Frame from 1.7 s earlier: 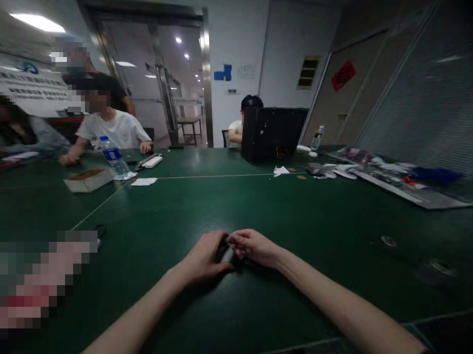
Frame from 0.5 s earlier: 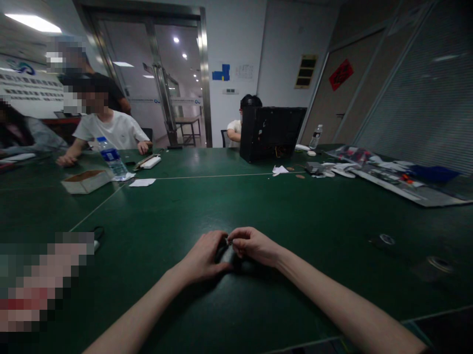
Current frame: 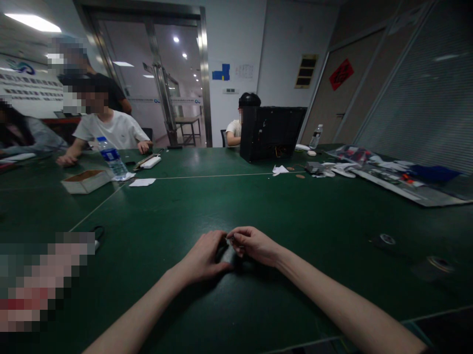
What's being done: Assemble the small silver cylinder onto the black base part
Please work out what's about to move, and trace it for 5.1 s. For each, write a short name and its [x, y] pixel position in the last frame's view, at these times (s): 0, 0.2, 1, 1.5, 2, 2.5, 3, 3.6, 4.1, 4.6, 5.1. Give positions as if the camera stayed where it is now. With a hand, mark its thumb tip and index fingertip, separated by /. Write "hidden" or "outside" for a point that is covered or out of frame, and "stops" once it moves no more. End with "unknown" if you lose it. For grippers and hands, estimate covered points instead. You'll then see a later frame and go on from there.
large silver cylinder: [432, 269] [432, 269] [432, 269] [432, 269] hidden hidden hidden hidden [254, 245] [233, 251] [233, 251]
right hand: [235, 237]/[229, 239] [235, 234]/[232, 236] [235, 232]/[232, 231] [273, 243]/[268, 242] [397, 241]/[397, 236] [393, 237]/[392, 235] [393, 238]/[393, 236] unknown

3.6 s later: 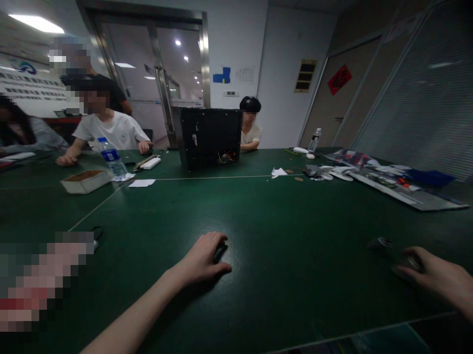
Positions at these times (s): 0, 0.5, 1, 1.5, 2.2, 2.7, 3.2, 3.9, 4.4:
large silver cylinder: hidden [251, 246] [231, 252] [231, 252] [228, 251] [227, 245] stops
left hand: [232, 269]/[230, 241] [231, 272]/[229, 240] [230, 277]/[229, 242] [231, 275]/[230, 243] [230, 262]/[226, 249] [227, 249]/[225, 249] [227, 243]/[228, 249] [229, 247]/[231, 246] [225, 248]/[233, 243]

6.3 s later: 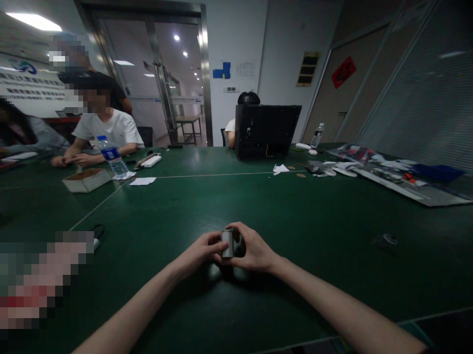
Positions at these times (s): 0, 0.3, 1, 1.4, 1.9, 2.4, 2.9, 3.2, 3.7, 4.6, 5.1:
left hand: [229, 244]/[234, 241] [227, 242]/[233, 241] [229, 243]/[231, 243] [230, 242]/[234, 241] [228, 240]/[234, 239] [228, 241]/[232, 244] [226, 233]/[226, 252] [225, 233]/[226, 252] [228, 246]/[233, 242] [229, 246]/[231, 240] [229, 251]/[231, 238]
right hand: [227, 264]/[227, 231] [227, 265]/[226, 231] [229, 260]/[230, 229] [228, 261]/[228, 229] [230, 260]/[226, 230] [229, 263]/[224, 231] [225, 258]/[226, 239] [225, 257]/[227, 243] [231, 257]/[222, 234] stops

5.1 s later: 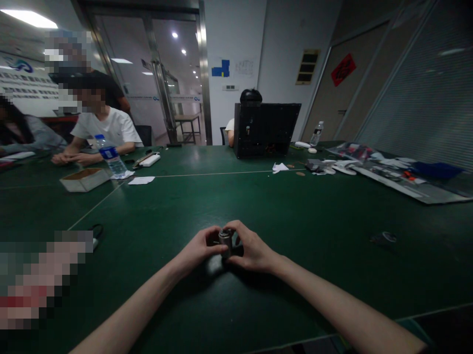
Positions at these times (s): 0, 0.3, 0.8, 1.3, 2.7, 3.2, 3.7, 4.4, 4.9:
large silver cylinder: [225, 244] [225, 243] [225, 247] [226, 246] [233, 233] [315, 246] [427, 264] stops
tiny silver pin: hidden [225, 238] [227, 241] [234, 237] hidden [237, 252] [237, 252] [236, 251] [226, 247]
left hand: [229, 250]/[230, 237] [227, 257]/[230, 239] [229, 258]/[230, 244] [230, 259]/[229, 242] [229, 266]/[227, 240] stops
right hand: [229, 261]/[225, 232] [228, 260]/[224, 237] [230, 243]/[228, 243] [235, 238]/[233, 240] [232, 244]/[232, 231] unknown

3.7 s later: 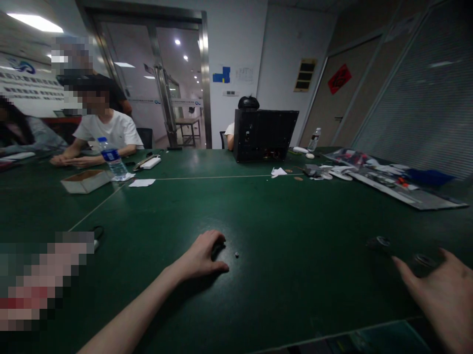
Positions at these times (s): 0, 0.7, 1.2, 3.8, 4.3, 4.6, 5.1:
small silver cylinder: [380, 243] [380, 243] [380, 243] [380, 243] [380, 243] [375, 241] [268, 236]
tiny silver pin: [236, 255] [235, 254] [226, 250] hidden hidden hidden hidden
right hand: [391, 255]/[430, 240] [237, 257]/[235, 255] [226, 250]/[225, 256] unknown

